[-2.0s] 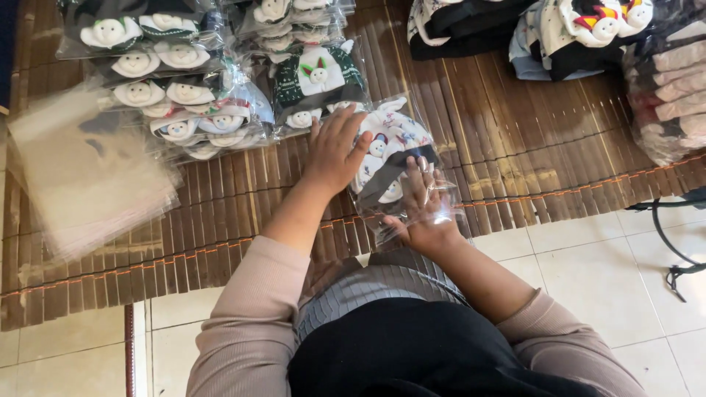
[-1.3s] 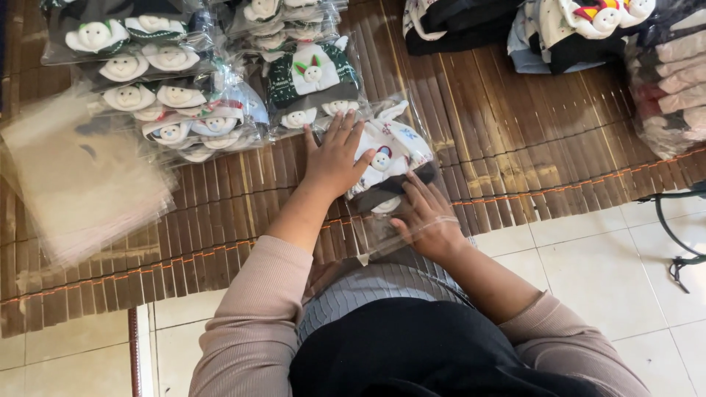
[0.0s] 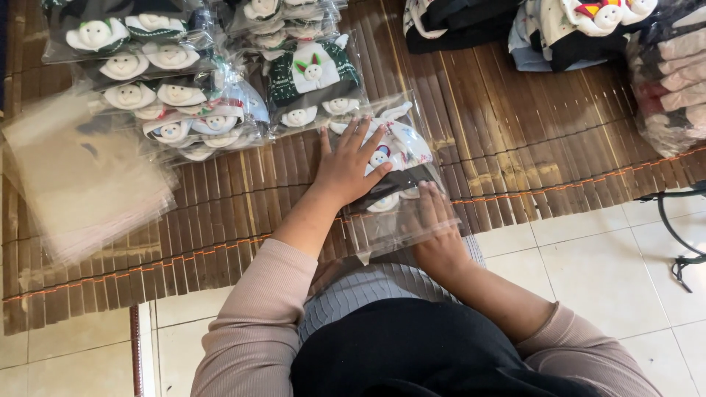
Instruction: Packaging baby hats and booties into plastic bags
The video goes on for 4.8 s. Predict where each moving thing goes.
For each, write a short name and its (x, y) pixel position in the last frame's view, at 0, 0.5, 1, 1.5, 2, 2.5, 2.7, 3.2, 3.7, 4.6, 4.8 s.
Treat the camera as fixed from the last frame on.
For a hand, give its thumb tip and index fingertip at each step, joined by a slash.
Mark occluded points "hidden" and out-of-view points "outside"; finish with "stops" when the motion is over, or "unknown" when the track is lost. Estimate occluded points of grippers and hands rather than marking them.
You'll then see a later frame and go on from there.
left hand: (391, 164)/(382, 128) (391, 162)/(382, 128) (390, 162)/(380, 126) (389, 161)/(379, 126) (388, 165)/(379, 127) (396, 191)/(393, 145) (395, 196)/(395, 147) (394, 199)/(383, 144) (354, 214)/(333, 213) (357, 201)/(340, 187) (352, 208)/(338, 183)
right hand: (406, 221)/(404, 201) (400, 221)/(403, 201) (406, 216)/(405, 191) (407, 217)/(408, 191) (415, 233)/(408, 202) (451, 259)/(434, 264) (413, 171)/(403, 146) (385, 170)/(384, 134) (444, 187)/(446, 174) (434, 190)/(443, 173) (432, 191)/(441, 170)

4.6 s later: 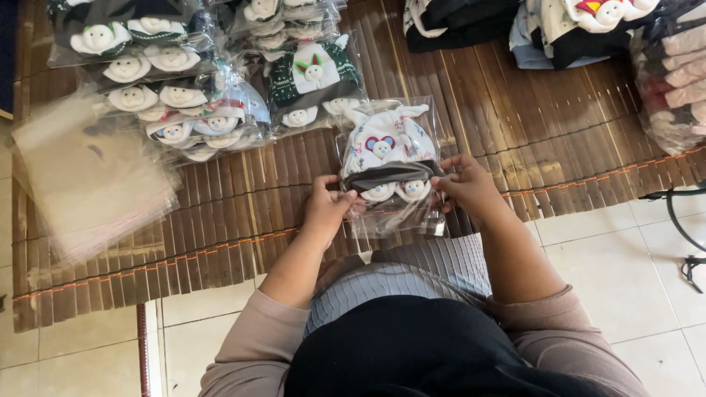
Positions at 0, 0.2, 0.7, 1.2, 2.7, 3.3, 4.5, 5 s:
left hand: (359, 193)/(343, 180) (355, 200)/(340, 176) (351, 190)/(339, 176) (355, 195)/(348, 187) (339, 199)/(342, 185) (343, 181)/(344, 170) (338, 200)/(332, 198) (403, 167)/(382, 122)
right hand: (436, 181)/(445, 165) (434, 182)/(443, 161) (440, 180)/(448, 160) (441, 193)/(443, 173) (442, 193)/(442, 165) (446, 178)/(449, 149) (445, 207)/(448, 183) (404, 153)/(400, 124)

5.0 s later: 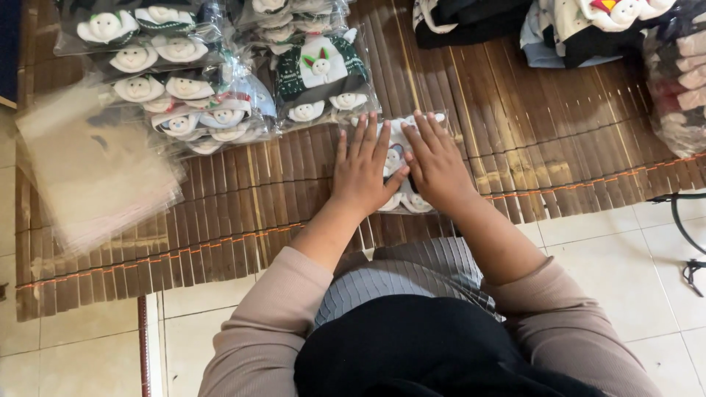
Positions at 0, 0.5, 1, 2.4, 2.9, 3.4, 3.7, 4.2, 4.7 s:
bagged white hat and booties set with mouse face: (397, 163) (400, 167) (400, 168) (400, 181) (398, 180) (397, 177) (391, 176) (329, 74) (318, 71)
left hand: (407, 168)/(386, 123) (410, 176)/(390, 129) (409, 176)/(389, 130) (368, 174)/(349, 176) (363, 172)/(347, 171) (361, 169)/(346, 160) (359, 163)/(346, 154) (288, 68)/(287, 41) (273, 68)/(268, 58)
right hand: (408, 154)/(404, 125) (410, 161)/(410, 131) (410, 163)/(409, 132) (410, 174)/(413, 144) (411, 174)/(416, 145) (410, 174)/(415, 144) (404, 176)/(408, 144) (418, 163)/(426, 126) (410, 168)/(416, 131)

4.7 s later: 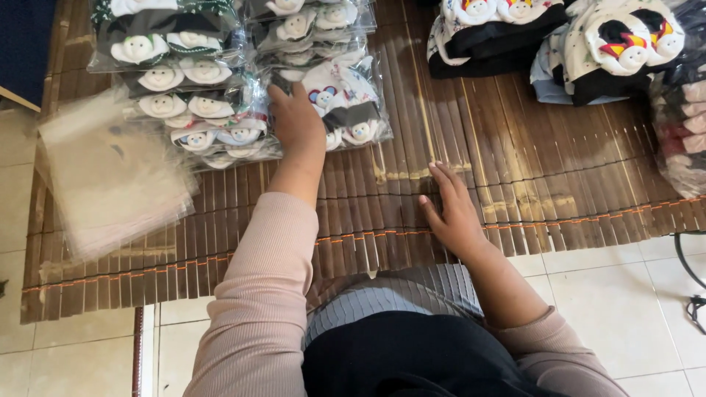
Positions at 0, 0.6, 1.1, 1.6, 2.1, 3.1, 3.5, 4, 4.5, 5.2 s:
bagged white hat and booties set with mouse face: (340, 104) (331, 115) (317, 107) (311, 98) (306, 88) (325, 79) stops
pile of bagged green and blue hat sets: (188, 84) (188, 84) (183, 93) (174, 82) (165, 73) (197, 62) stops
pile of bagged dark hat sets: (311, 26) (311, 26) (298, 25) (292, 20) (289, 15) outside stops
white eared hat with black brim: (609, 53) (609, 53) (609, 53) (609, 53) (609, 53) (609, 53) (609, 53) (625, 47) (637, 28) (538, 80)
white bootie with red-eared face: (621, 46) (621, 46) (621, 46) (621, 46) (621, 46) (621, 46) (621, 46) (639, 43) hidden hidden
left hand: (299, 98)/(295, 89) (292, 173)/(274, 133) (270, 150)/(257, 126) (254, 144)/(251, 113) (251, 136)/(243, 103) (337, 236)/(319, 194) (340, 226)/(324, 196) stops
right hand: (421, 201)/(429, 168) (355, 197)/(348, 138) (328, 151)/(315, 110) (319, 141)/(306, 101) (311, 129)/(299, 89) (461, 106)/(466, 83) (624, 113)/(650, 29) (629, 79)/(625, 31) (680, 34)/(680, 20) (606, 30)/(614, 16)

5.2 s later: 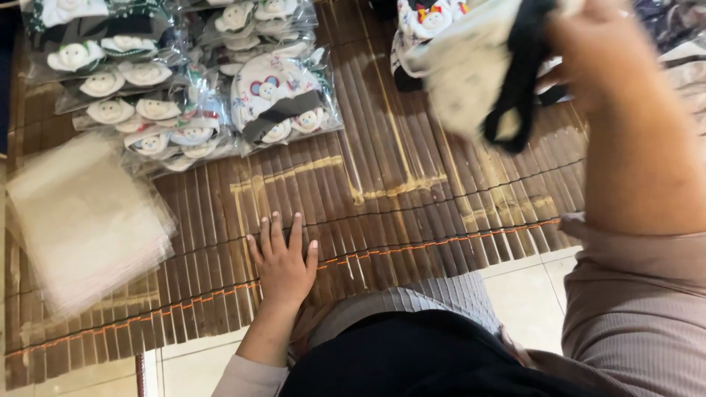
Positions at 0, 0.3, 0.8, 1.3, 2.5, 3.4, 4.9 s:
white eared hat with black brim: (485, 77) (371, 152) (349, 192) (357, 194) (354, 205) (354, 205) (346, 204)
white bootie with red-eared face: hidden hidden (326, 219) (336, 224) (283, 203) (291, 218) (270, 221)
white bootie with red-eared face: hidden hidden (359, 196) (367, 201) (393, 183) (409, 172) (409, 172)
left hand: (315, 243)/(299, 216) (316, 243)/(300, 217) (320, 245)/(295, 217) (336, 245)/(333, 220) (284, 221)/(282, 196) (302, 253)/(309, 217) (298, 163)/(286, 149)
right hand: (544, 24)/(550, 9) (392, 132)/(396, 111) (343, 232)/(327, 206) (360, 233)/(341, 205) (413, 186)/(407, 171) (402, 231)/(374, 202) (343, 249)/(325, 238)

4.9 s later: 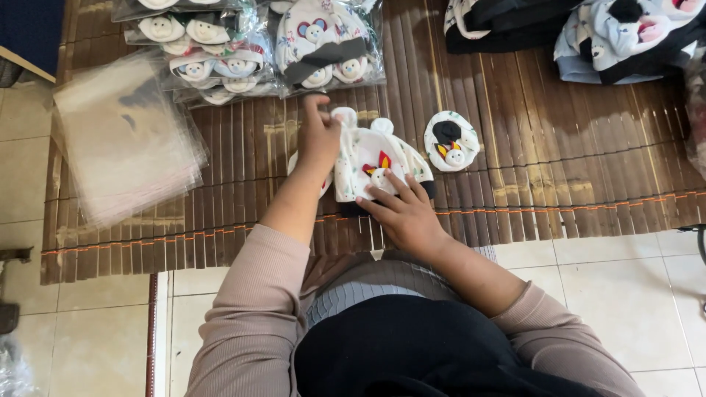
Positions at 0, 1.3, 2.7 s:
left hand: (337, 120)/(326, 102) (362, 125)/(360, 121) (392, 221)/(394, 187)
right hand: (373, 213)/(357, 199) (377, 215)/(369, 193) (358, 131)/(365, 127)

